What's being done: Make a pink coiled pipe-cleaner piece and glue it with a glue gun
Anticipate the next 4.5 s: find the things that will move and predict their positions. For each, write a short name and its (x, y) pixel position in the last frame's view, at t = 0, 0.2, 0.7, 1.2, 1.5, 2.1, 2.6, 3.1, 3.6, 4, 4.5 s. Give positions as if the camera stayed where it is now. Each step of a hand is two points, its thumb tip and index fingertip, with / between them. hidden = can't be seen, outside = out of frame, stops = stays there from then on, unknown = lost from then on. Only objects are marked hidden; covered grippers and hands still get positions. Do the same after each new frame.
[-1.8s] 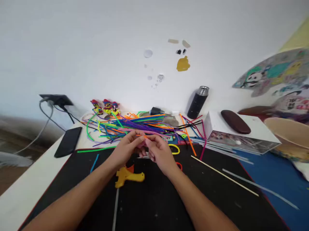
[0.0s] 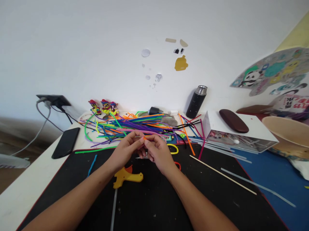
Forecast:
right hand: (143, 139)/(144, 141) (144, 139)/(143, 141) (149, 135)/(147, 137) (146, 137)/(145, 140) stops

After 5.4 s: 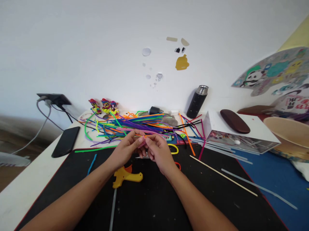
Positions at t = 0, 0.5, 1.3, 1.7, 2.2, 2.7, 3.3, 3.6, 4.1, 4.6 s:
left hand: (146, 138)/(145, 137) (148, 140)/(146, 138) (145, 137)/(142, 136) (142, 138)/(140, 135) (143, 140)/(140, 134) (142, 140)/(140, 134) (142, 140)/(142, 137) (142, 140)/(142, 138) (142, 140)/(142, 136) (143, 139)/(142, 134)

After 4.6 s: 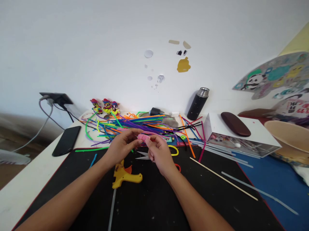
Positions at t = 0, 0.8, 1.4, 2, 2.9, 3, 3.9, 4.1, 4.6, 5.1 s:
left hand: (144, 140)/(143, 134) (143, 141)/(141, 136) (144, 142)/(141, 139) (144, 140)/(144, 134) (143, 140)/(143, 140) (142, 140)/(144, 138) (141, 136)/(143, 141) (141, 136)/(143, 142) (141, 136)/(143, 143) (141, 135)/(144, 136)
right hand: (146, 137)/(146, 141) (146, 137)/(145, 141) (145, 137)/(146, 142) (145, 136)/(146, 141) (142, 140)/(143, 143) (144, 139)/(144, 142) (142, 141)/(143, 148) stops

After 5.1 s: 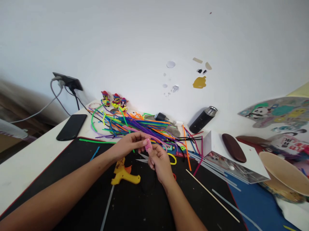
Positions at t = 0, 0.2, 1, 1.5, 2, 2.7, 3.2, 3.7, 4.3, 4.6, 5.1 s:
pink coiled pipe-cleaner piece: (148, 146) (148, 145) (148, 144) (145, 137) (141, 133) (141, 135) (142, 139) (142, 142) (140, 139) (138, 137) (137, 138)
magenta pipe cleaner: (202, 156) (202, 156) (202, 156) (202, 156) (202, 156) (202, 156) (199, 154) (198, 170) (187, 189) (158, 174) (136, 172)
left hand: (149, 141)/(150, 141) (150, 142)/(149, 144) (149, 141)/(149, 142) (148, 137)/(147, 138) (144, 133)/(144, 133) (143, 135)/(144, 135) (145, 143)/(145, 139) (146, 143)/(147, 141) (144, 139)/(146, 138) (143, 137)/(144, 139) (141, 138)/(144, 137)
right hand: (148, 147)/(147, 150) (148, 147)/(147, 150) (149, 146)/(148, 150) (149, 147)/(147, 150) (162, 144)/(161, 149) (197, 161)/(199, 169) (196, 161)/(198, 169) (197, 174)/(205, 185) (187, 194)/(195, 210) (157, 178)/(164, 188) (140, 176)/(148, 184)

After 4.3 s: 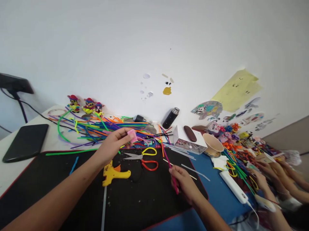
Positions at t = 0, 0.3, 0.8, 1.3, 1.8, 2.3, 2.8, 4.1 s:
pink coiled pipe-cleaner piece: (132, 135) (130, 135) (127, 137) (128, 135) (138, 147) (139, 148) (134, 140) (139, 150)
magenta pipe cleaner: (168, 161) (151, 156) (132, 159) (126, 165) (127, 176) (124, 178) (146, 177) (150, 171)
left hand: (137, 134)/(136, 135) (135, 134)/(134, 136) (132, 135)/(132, 136) (132, 133)/(133, 135) (141, 147)/(142, 146) (140, 151)/(143, 147) (140, 142)/(137, 139) (143, 145)/(139, 150)
right hand: (168, 167)/(174, 177) (148, 161)/(153, 169) (135, 165)/(140, 172) (136, 165)/(138, 171) (133, 154)/(130, 159) (130, 158)/(127, 166) (142, 151)/(141, 162) (143, 148)/(142, 157)

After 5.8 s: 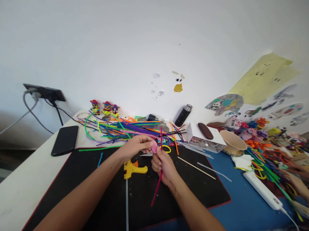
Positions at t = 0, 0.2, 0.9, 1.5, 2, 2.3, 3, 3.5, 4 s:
pink coiled pipe-cleaner piece: (154, 148) (152, 146) (145, 148) (138, 152) (148, 147) (143, 148) (142, 143) (134, 133) (132, 129)
magenta pipe cleaner: (162, 167) (159, 167) (147, 175) (139, 186) (149, 180) (144, 178) (142, 171) (137, 155) (144, 157)
left hand: (156, 143)/(155, 146) (154, 141)/(152, 147) (149, 143)/(146, 148) (140, 144)/(142, 148) (137, 129)/(139, 131) (137, 130)/(138, 132) (137, 134)/(143, 141) (136, 130)/(138, 133) (135, 127)/(138, 129)
right hand: (159, 146)/(154, 155) (155, 145)/(151, 154) (146, 148)/(147, 160) (138, 150)/(134, 161) (151, 143)/(143, 153) (145, 144)/(138, 154) (143, 141)/(139, 152) (136, 132)/(133, 142) (135, 138)/(129, 148)

